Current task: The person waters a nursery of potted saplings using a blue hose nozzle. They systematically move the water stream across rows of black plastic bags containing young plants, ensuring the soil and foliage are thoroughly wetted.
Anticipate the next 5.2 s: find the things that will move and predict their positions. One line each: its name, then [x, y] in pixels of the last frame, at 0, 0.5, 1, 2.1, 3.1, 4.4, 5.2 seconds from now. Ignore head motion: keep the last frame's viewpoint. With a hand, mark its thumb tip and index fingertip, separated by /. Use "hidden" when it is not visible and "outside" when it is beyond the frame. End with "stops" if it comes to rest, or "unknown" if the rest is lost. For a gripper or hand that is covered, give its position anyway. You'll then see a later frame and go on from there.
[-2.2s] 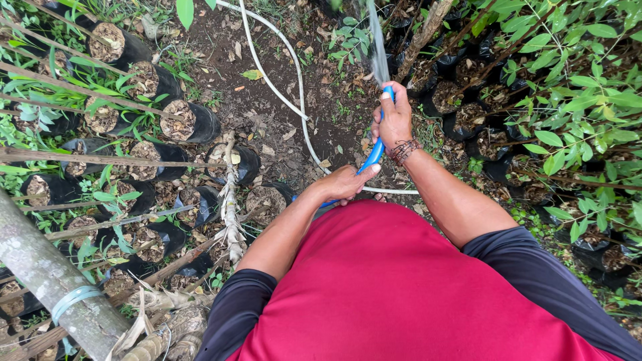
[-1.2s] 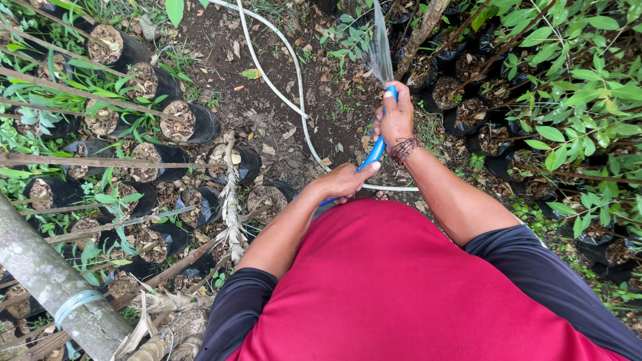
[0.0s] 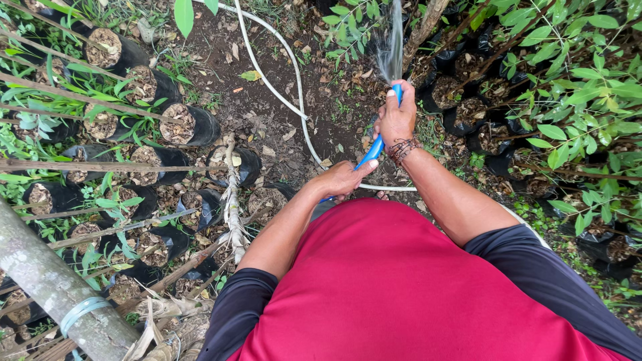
blue garden hose: [375, 149] [374, 150] [373, 150] [371, 144] [379, 138] [385, 127] [389, 126]
left hand: [374, 162]/[350, 187] [373, 162]/[349, 188] [372, 163]/[347, 188] [369, 153]/[344, 179] [374, 151]/[345, 171] [379, 139]/[348, 157] [390, 148]/[358, 156]
right hand: [391, 91]/[391, 86] [390, 92]/[391, 85] [390, 92]/[391, 86] [395, 85]/[396, 80] [404, 84]/[403, 80] [417, 66]/[420, 57] [425, 58]/[429, 51]

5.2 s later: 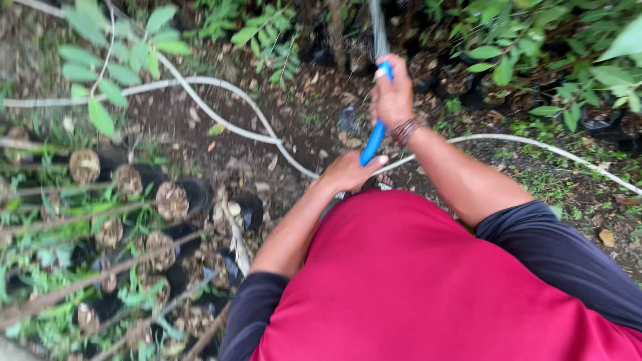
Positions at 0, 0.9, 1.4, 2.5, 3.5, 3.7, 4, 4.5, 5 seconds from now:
blue garden hose: [374, 140] [404, 78] [408, 68] [394, 120] [394, 126] stops
left hand: [383, 159]/[359, 178] [409, 97]/[400, 100] [416, 87]/[404, 97] [399, 133]/[385, 123] [401, 142]/[387, 134] [402, 142]/[389, 137] [401, 143]/[389, 136] [403, 144]/[392, 139] [404, 145]/[395, 140]
right hand: [379, 72]/[380, 64] [407, 122]/[377, 120] [380, 161]/[336, 168] [416, 55]/[393, 90] [399, 67]/[394, 87] stops

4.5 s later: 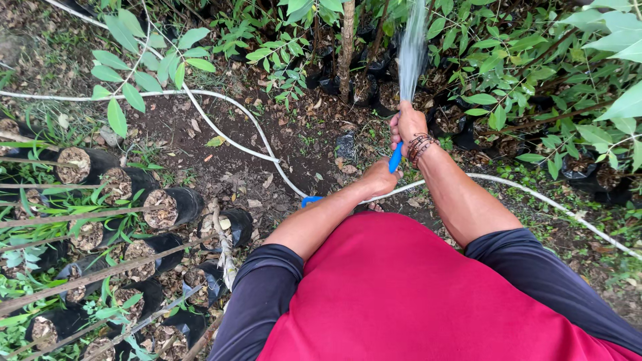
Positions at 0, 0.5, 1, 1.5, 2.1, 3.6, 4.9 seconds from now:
blue garden hose: [395, 158] [396, 159] [394, 161] [394, 161] [394, 162] [354, 168] [348, 179]
left hand: [401, 174]/[392, 168] [402, 175]/[394, 169] [400, 176]/[391, 171] [400, 176]/[394, 174] [400, 177]/[393, 176] [362, 182]/[350, 188] [349, 211]/[331, 217]
right hand: [401, 104]/[396, 123] [403, 106]/[398, 123] [401, 107]/[395, 125] [398, 107]/[394, 125] [398, 109]/[394, 126] [362, 118]/[357, 133] [365, 112]/[360, 127]

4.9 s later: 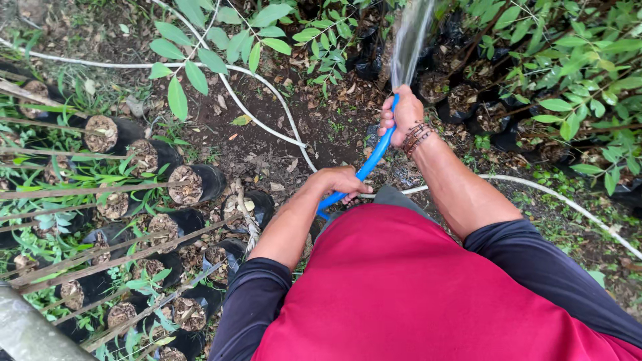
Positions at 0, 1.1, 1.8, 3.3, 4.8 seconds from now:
blue garden hose: [373, 159] [333, 79] [306, 19] [275, 12] [285, 23]
left hand: [372, 191]/[353, 197] [329, 113]/[305, 123] [288, 54]/[278, 61] [267, 44]/[246, 47] [295, 46]/[281, 39]
right hand: [397, 90]/[390, 105] [365, 2]/[358, 20] outside outside outside

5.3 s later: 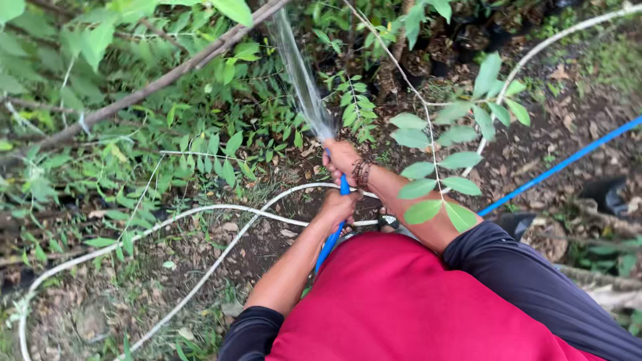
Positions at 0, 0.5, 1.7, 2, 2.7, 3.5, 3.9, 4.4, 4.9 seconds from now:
blue garden hose: [344, 188] [342, 196] [325, 212] [332, 208] [343, 207] [338, 212] [337, 217] [337, 217] [356, 209]
left hand: [360, 194]/[353, 203] [355, 199]/[350, 211] [342, 216]/[336, 231] [349, 213]/[343, 228] [360, 210]/[352, 228] [356, 220]/[345, 233] [354, 224]/[344, 237] [355, 222]/[346, 237] [376, 214]/[362, 221]
right hand: [323, 144]/[326, 163] [321, 154]/[324, 170] [303, 173]/[307, 189] [309, 172]/[314, 186] [319, 172]/[324, 185] [318, 177]/[322, 193] [316, 183]/[320, 196] [312, 181]/[317, 197] [336, 162]/[339, 183]

